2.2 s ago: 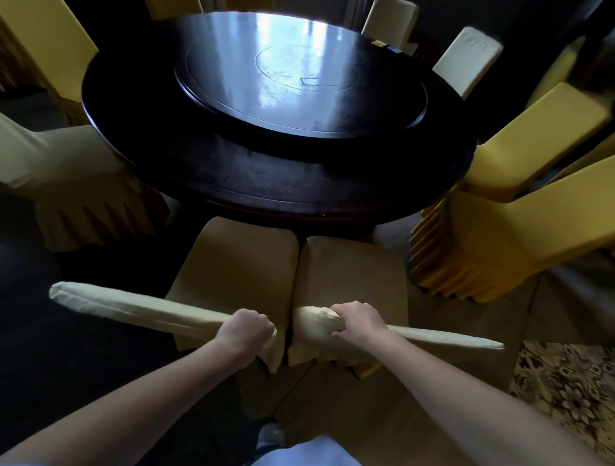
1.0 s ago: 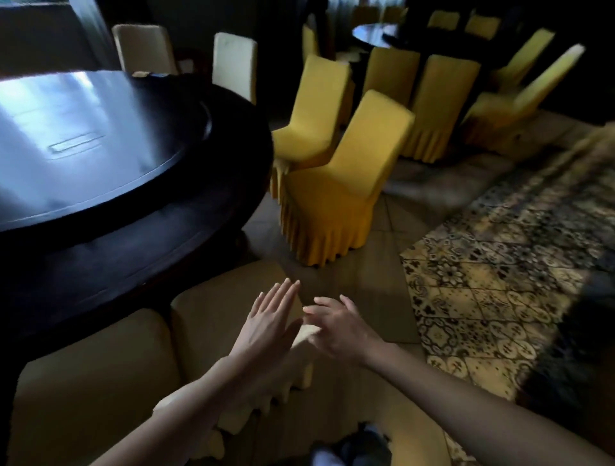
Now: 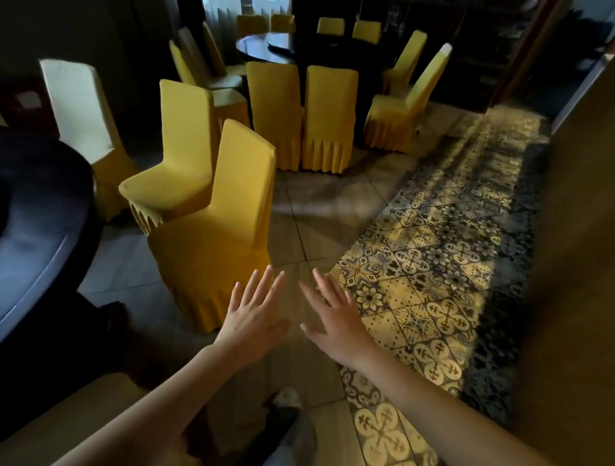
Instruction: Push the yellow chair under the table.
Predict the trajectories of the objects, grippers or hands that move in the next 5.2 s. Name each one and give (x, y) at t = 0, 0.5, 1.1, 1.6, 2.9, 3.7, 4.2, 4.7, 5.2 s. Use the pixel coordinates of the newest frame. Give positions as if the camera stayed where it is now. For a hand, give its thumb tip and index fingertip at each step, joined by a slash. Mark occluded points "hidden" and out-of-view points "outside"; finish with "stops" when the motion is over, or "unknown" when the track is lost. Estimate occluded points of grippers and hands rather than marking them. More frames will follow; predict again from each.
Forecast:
yellow covered chair: (221, 231) (221, 231) (221, 231) (221, 231) (220, 231) (172, 263) (167, 268) (182, 262) (187, 263)
left hand: (295, 313)/(282, 267) (323, 189)/(315, 157) (318, 138)/(305, 120) (272, 134)/(254, 120) (273, 152)/(260, 156) (208, 192)/(192, 192) (197, 194)/(185, 196) (214, 196)/(202, 194) (221, 198)/(203, 197)
right hand: (300, 321)/(300, 278) (334, 195)/(338, 169) (319, 133)/(316, 124) (273, 123)/(263, 110) (247, 143)/(240, 147) (201, 174)/(192, 179) (194, 179)/(183, 185) (219, 178)/(212, 183) (219, 173)/(209, 179)

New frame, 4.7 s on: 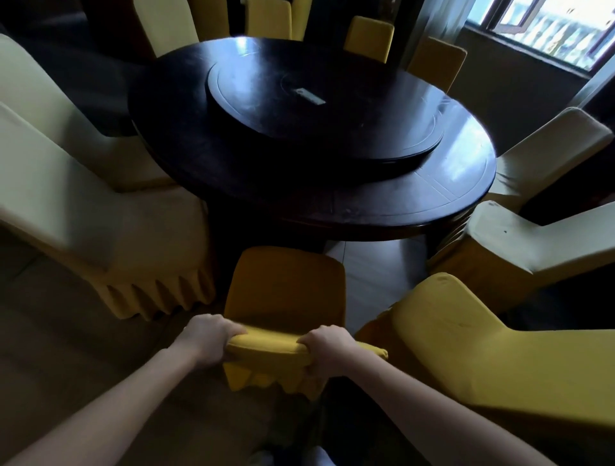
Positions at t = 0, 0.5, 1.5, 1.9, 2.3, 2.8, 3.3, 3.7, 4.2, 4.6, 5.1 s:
yellow covered chair: (288, 317) (287, 322) (283, 332) stops
yellow covered chair: (485, 356) (485, 356) (485, 356) (485, 356) (502, 349) (518, 355) (523, 355) (528, 356) (487, 319) (475, 304) (471, 295)
left hand: (237, 338)/(256, 322) (239, 352)/(258, 324) outside outside outside outside outside outside (596, 352)/(582, 346) (573, 332)/(560, 325) (558, 318)/(538, 309)
right hand: (303, 367)/(300, 352) (307, 368)/(300, 345) outside outside outside outside outside outside (604, 340)/(587, 325) (576, 326)/(562, 310) (559, 321)/(548, 303)

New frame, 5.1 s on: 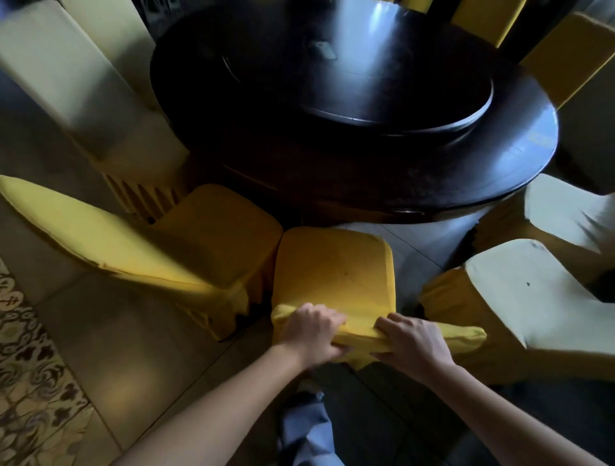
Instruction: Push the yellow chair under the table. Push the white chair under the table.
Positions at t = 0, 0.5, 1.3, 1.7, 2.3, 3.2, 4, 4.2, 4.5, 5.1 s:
yellow covered chair: (192, 259) (192, 259) (187, 254) (195, 254) (187, 258) (317, 259) stops
yellow covered chair: (338, 298) (345, 298) (323, 296) (310, 297) (305, 294) (310, 305) (356, 298) stops
left hand: (353, 346)/(342, 325) (238, 325)/(249, 291) (119, 260)/(145, 248) (160, 270)/(179, 262) (160, 300)/(168, 275) (189, 285)/(211, 250) outside outside outside outside
right hand: (373, 358)/(378, 333) (307, 347)/(308, 318) (292, 327)/(288, 308) (245, 309)/(241, 299) (231, 309)/(240, 294) (240, 304)/(249, 289) outside outside outside outside

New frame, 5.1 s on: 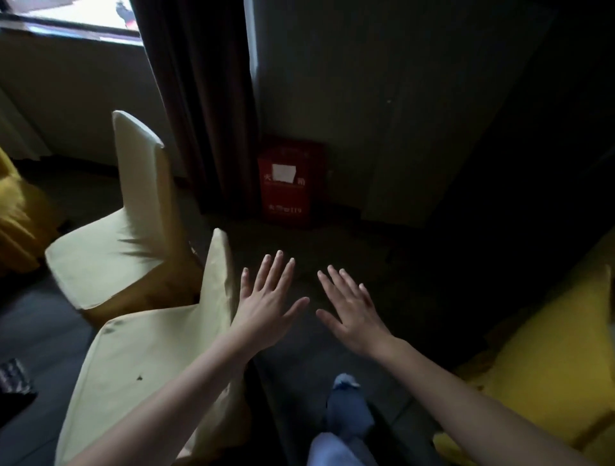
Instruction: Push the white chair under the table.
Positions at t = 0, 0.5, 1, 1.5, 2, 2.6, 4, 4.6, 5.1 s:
white covered chair: (163, 365) (163, 365) (163, 365) (163, 365) (181, 372) (154, 386) (68, 428) (69, 432) (62, 433)
left hand: (308, 298)/(293, 254) (318, 200)/(292, 181) (239, 188)/(208, 174) (205, 200)/(162, 209) (243, 321)/(216, 340) (185, 352)/(168, 366) (49, 420)/(27, 441) (69, 377)/(41, 415) (62, 287)/(49, 314)
right hand: (316, 308)/(320, 270) (320, 202)/(312, 178) (247, 190)/(231, 170) (206, 203)/(179, 189) (237, 258)/(218, 265) (188, 285)/(174, 293) (70, 328)/(55, 334) (73, 322)/(53, 323) (110, 271)/(62, 267)

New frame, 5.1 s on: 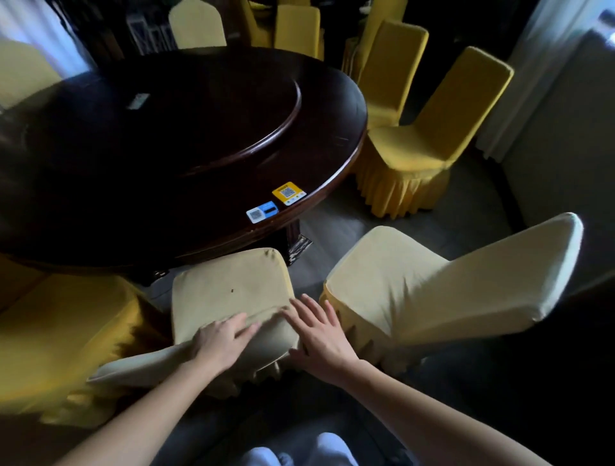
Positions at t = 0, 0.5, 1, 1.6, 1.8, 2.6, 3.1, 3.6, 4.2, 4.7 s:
white covered chair: (418, 293) (418, 293) (417, 285) (425, 284) (426, 280) (438, 279) (399, 262) (382, 253) (377, 247) (375, 238)
left hand: (260, 319)/(248, 312) (511, 316)/(490, 284) (567, 302)/(533, 273) (552, 276)/(538, 263) (556, 270)/(538, 262) (543, 279)/(515, 276) (470, 258)/(447, 256) (432, 256)/(412, 256) (419, 249)/(393, 248) (330, 270)/(305, 262)
right hand: (290, 348)/(282, 306) (531, 331)/(532, 293) (600, 312)/(600, 273) (559, 263)/(539, 250) (557, 262)/(535, 254) (552, 262)/(531, 253) (482, 244)/(465, 235) (451, 241)/(434, 233) (441, 239)/(426, 233) (403, 267)/(381, 258)

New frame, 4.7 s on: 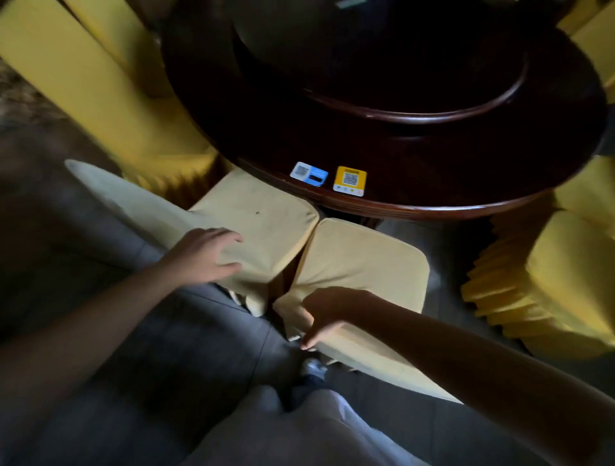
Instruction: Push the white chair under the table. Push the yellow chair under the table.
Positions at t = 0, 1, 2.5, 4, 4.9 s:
white covered chair: (356, 298) (358, 299) (376, 277) stops
left hand: (244, 267)/(243, 239) (210, 271)/(212, 258) outside outside outside
right hand: (300, 345)/(312, 315) (288, 317)/(295, 296) outside outside outside

